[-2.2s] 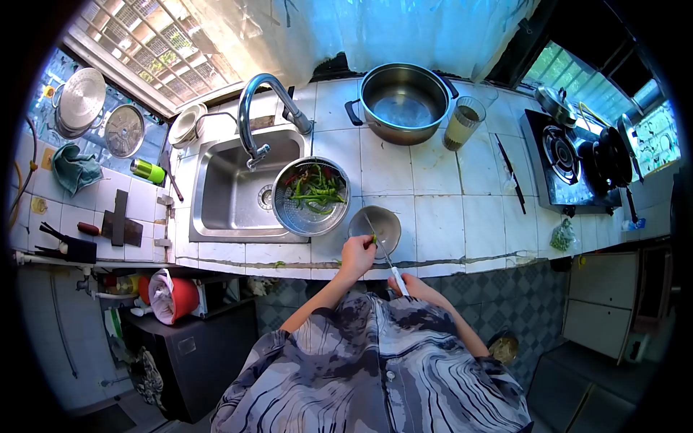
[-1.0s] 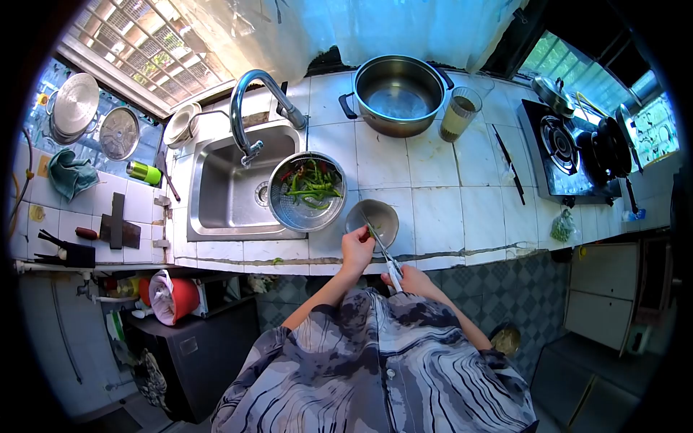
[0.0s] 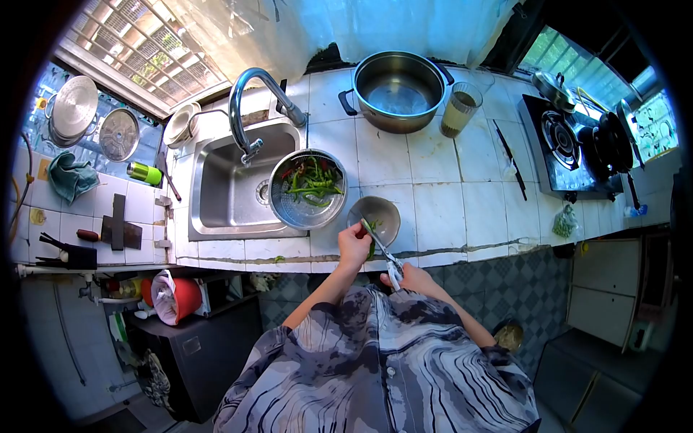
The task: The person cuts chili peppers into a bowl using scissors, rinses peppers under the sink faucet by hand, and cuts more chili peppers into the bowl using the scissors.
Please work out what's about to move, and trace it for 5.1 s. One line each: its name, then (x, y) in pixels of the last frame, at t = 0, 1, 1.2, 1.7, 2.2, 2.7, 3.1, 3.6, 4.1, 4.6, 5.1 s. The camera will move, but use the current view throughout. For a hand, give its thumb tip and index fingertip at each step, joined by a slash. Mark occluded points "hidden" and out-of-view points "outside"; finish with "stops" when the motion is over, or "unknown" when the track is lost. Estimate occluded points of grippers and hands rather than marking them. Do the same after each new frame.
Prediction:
left hand: (370, 234)/(372, 224) (373, 232)/(372, 220) (374, 235)/(374, 227) (369, 233)/(370, 225) (374, 231)/(374, 223) (382, 241)/(373, 218) (365, 234)/(367, 229) (273, 209)/(266, 203) (376, 239)/(377, 229) (372, 245)/(374, 232) (370, 242)/(371, 226)

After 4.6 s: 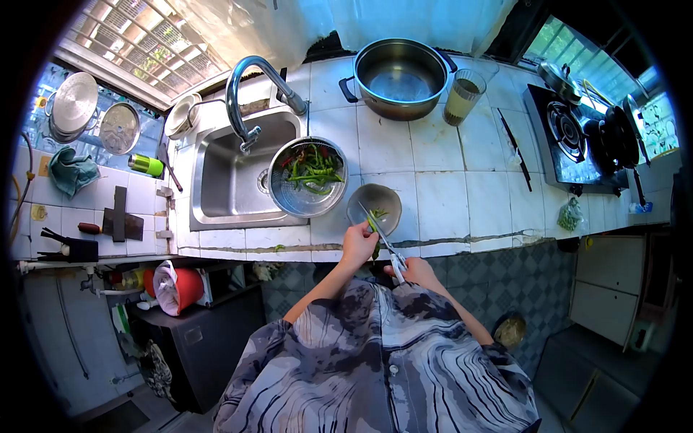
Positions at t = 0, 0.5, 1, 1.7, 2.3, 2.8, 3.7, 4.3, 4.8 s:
white-handled kitchen scissors: (391, 250) (388, 247) (405, 245) (409, 242) (400, 247) (390, 243) stops
light green chili pepper: (374, 231) (370, 223) (368, 223) (381, 404) (364, 208) (369, 215) stops
left hand: (373, 234)/(375, 220) (371, 230)/(372, 214) (369, 227)/(370, 205) (347, 419)/(385, 411) (366, 210)/(368, 195) (376, 225)/(376, 212) (378, 229)/(380, 211) (377, 230)/(377, 216) (378, 231)/(379, 221)
right hand: (388, 268)/(403, 272) (382, 268)/(399, 269) (397, 263)/(410, 267) (400, 256)/(410, 261) (395, 265)/(403, 265) (385, 267)/(400, 266) (392, 265)/(406, 269) (391, 269)/(404, 275) (385, 267)/(398, 272)

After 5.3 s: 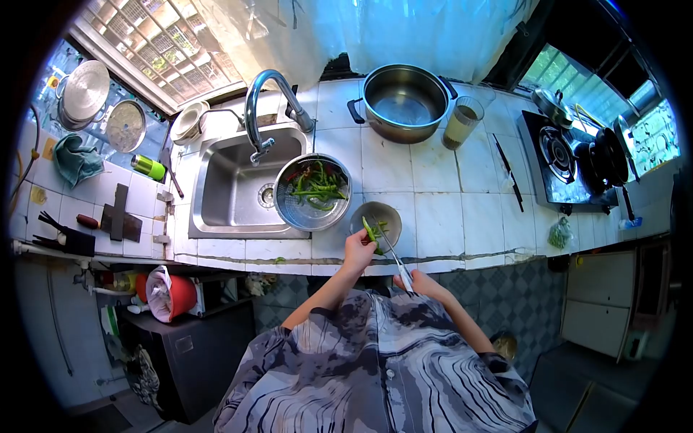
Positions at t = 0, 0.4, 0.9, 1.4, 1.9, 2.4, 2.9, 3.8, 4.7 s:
white-handled kitchen scissors: (398, 263) (394, 263) (388, 265) (375, 269) (375, 275) (385, 266) (394, 266) stops
right hand: (394, 280)/(405, 285) (391, 286)/(405, 289) (381, 279)/(396, 288) (363, 281)/(381, 293) (365, 288)/(381, 299) (377, 280)/(390, 292) (387, 280)/(394, 290) (387, 271)/(394, 288) (389, 274)/(396, 289)

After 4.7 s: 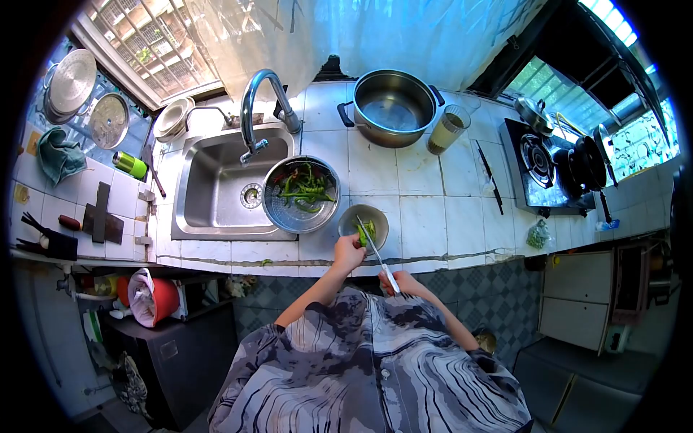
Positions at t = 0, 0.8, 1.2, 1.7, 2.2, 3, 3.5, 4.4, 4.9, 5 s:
left hand: (364, 250)/(366, 242) (364, 245)/(366, 230) (364, 246)/(364, 228) (364, 241)/(366, 229) (366, 240)/(368, 232) (365, 238)/(366, 238) (362, 241)/(366, 240) (346, 236)/(348, 234) (297, 206)/(292, 207) (298, 197)/(293, 198)
right hand: (378, 275)/(384, 289) (375, 278)/(387, 286) (380, 279)/(390, 290) (375, 281)/(392, 281) (371, 277)/(385, 282) (379, 280)/(395, 274) stops

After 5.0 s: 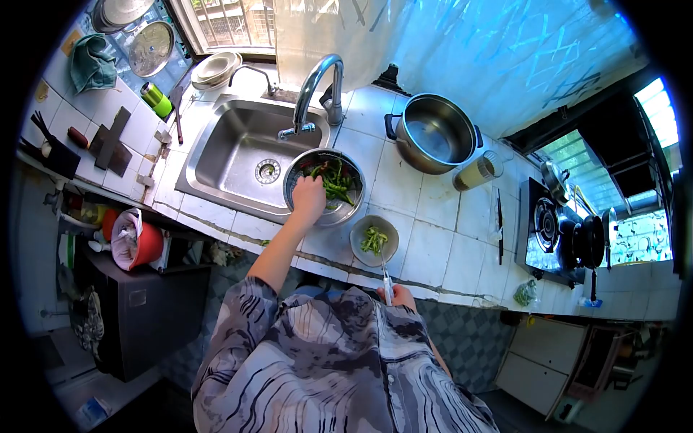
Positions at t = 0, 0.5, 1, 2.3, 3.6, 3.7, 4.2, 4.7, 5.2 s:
white-handled kitchen scissors: (386, 273) (380, 258) (354, 251) (371, 268) (384, 281) stops
slender dark green chili pepper: (331, 187) (334, 183) (319, 193) (352, 217) (369, 261) (369, 260) stops
left hand: (323, 190)/(318, 189) (321, 188)/(321, 186) (304, 209)/(306, 203) (348, 223)/(349, 215) (371, 254)/(373, 247) (372, 253)/(373, 246) (377, 256)/(381, 247) (374, 252)/(378, 246) (373, 249)/(378, 245)
right hand: (378, 290)/(388, 296) (373, 281)/(387, 276) (349, 270)/(361, 267) (367, 286)/(374, 282) (377, 292)/(377, 300) (374, 292)/(376, 295) (376, 288)/(377, 293) (375, 293)/(383, 295) (375, 293)/(384, 297)

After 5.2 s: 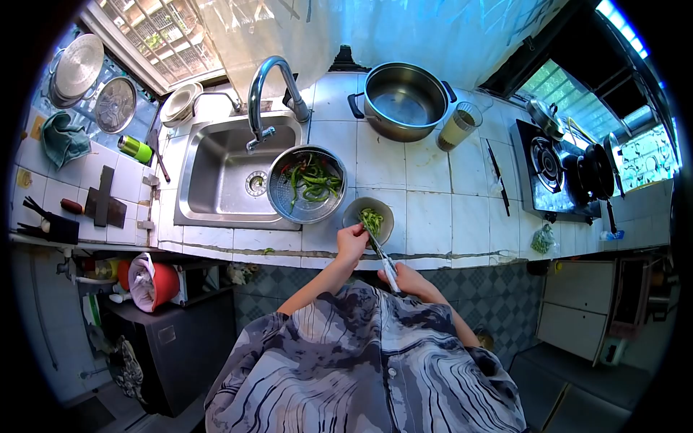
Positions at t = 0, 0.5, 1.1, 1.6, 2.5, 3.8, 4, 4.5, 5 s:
white-handled kitchen scissors: (383, 257) (384, 258) (383, 258) (406, 249) (405, 243) (384, 254) stops
slender dark green chili pepper: (371, 240) (370, 238) (371, 238) (366, 219) (384, 327) (368, 231) stops
left hand: (368, 231)/(372, 226) (369, 233)/(372, 224) (369, 232)/(372, 225) (362, 222)/(372, 204) (368, 341)/(422, 296) (371, 228)/(374, 223) (370, 230)/(373, 223) (370, 238)/(372, 225) (371, 238)/(375, 229)
right hand: (379, 274)/(391, 276) (381, 272)/(390, 279) (378, 274)/(389, 276) (397, 258)/(402, 271) (397, 259)/(402, 270) (378, 274)/(399, 273) (377, 274)/(393, 275) (385, 278)/(402, 275) (379, 279)/(398, 276)

